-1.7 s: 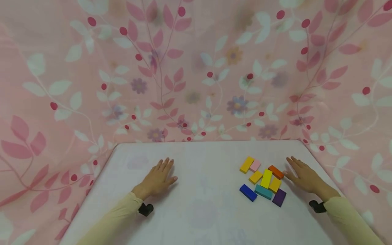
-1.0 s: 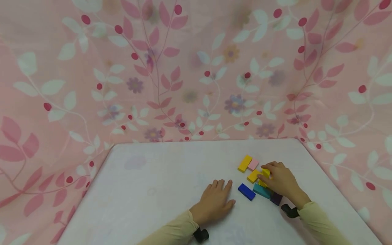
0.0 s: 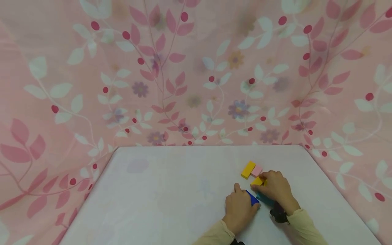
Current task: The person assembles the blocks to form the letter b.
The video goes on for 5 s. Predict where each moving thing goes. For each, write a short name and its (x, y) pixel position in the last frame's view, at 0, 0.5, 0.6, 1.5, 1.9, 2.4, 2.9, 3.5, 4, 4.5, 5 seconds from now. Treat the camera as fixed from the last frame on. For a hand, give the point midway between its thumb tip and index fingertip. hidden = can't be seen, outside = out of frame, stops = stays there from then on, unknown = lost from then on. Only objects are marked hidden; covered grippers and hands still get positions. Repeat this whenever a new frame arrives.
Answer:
dark blue block: (252, 199) (247, 196) (246, 197) (223, 202) (213, 203) (203, 201) stops
short golden yellow block: (257, 182) (257, 183) (257, 182) (241, 186) (229, 185) (211, 185) (207, 183) (201, 184) stops
left hand: (251, 204) (248, 198) (247, 198) (224, 205) (214, 205) (202, 202) stops
right hand: (256, 184) (255, 185) (255, 185) (238, 188) (227, 187) (208, 186) (205, 184) (199, 185) stops

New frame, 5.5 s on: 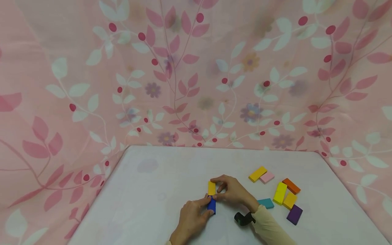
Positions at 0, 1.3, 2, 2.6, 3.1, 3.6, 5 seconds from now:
long golden yellow block: (258, 174) (258, 174) (258, 174) (255, 173) (254, 170) (246, 165) (213, 169)
right hand: (211, 191) (211, 191) (253, 173) (255, 176) (253, 173) (244, 167) (212, 171)

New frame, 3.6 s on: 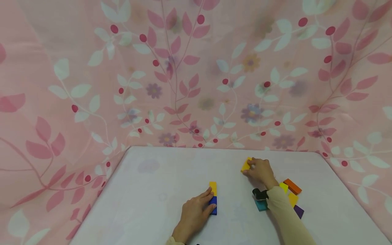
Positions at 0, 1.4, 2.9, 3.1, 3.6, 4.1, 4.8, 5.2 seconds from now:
long golden yellow block: (247, 165) (214, 170) (213, 172) stops
right hand: (245, 168) (213, 172) (211, 175) (211, 175) (211, 175) (211, 175) (211, 175) (222, 169)

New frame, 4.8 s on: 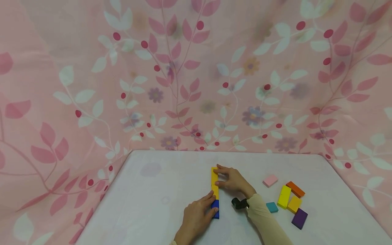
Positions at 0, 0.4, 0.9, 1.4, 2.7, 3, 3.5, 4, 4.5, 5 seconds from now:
bright lemon yellow block: (284, 197) (284, 197) (284, 197) (283, 197) (249, 194) (242, 186) (234, 172) (229, 163) (223, 159) (216, 157)
right hand: (213, 178) (224, 172) (264, 185) (283, 197) (247, 194) (240, 187) (233, 173) (229, 164) (222, 160) (215, 159)

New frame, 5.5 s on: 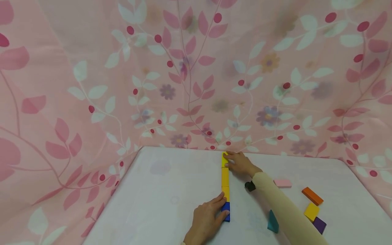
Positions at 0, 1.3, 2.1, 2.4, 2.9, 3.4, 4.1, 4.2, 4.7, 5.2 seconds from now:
pink block: (283, 183) (283, 183) (283, 183) (283, 183) hidden hidden (278, 186) (276, 186) (266, 184) (256, 180)
right hand: (223, 161) (224, 162) (224, 163) (224, 162) (243, 174) (273, 182) (279, 191) (277, 191) (266, 187) (257, 182)

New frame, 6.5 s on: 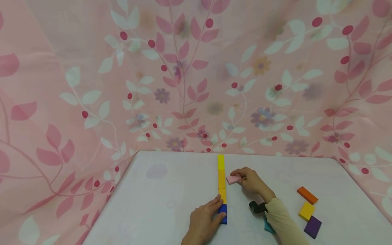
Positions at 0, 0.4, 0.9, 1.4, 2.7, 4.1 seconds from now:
teal block: (268, 225) (268, 225) (268, 225) (268, 225) (268, 225) (266, 216)
right hand: (235, 179) (234, 180) (233, 180) (233, 177) (259, 207) (267, 217)

